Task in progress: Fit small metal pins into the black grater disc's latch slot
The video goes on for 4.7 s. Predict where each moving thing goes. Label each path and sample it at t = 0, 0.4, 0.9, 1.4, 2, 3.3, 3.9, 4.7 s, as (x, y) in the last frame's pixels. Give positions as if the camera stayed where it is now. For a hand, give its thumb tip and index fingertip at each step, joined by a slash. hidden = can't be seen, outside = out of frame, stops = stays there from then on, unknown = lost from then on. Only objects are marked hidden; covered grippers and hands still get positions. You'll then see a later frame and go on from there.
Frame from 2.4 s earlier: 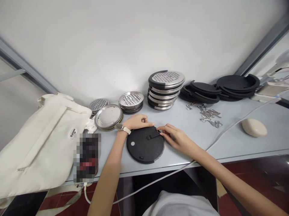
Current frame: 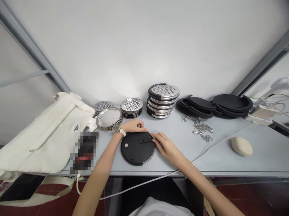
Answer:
right hand: (154, 140)/(148, 136) (153, 140)/(150, 136) (153, 141)/(150, 135) (154, 138)/(151, 138) (154, 138)/(155, 140) (155, 139)/(154, 138) stops

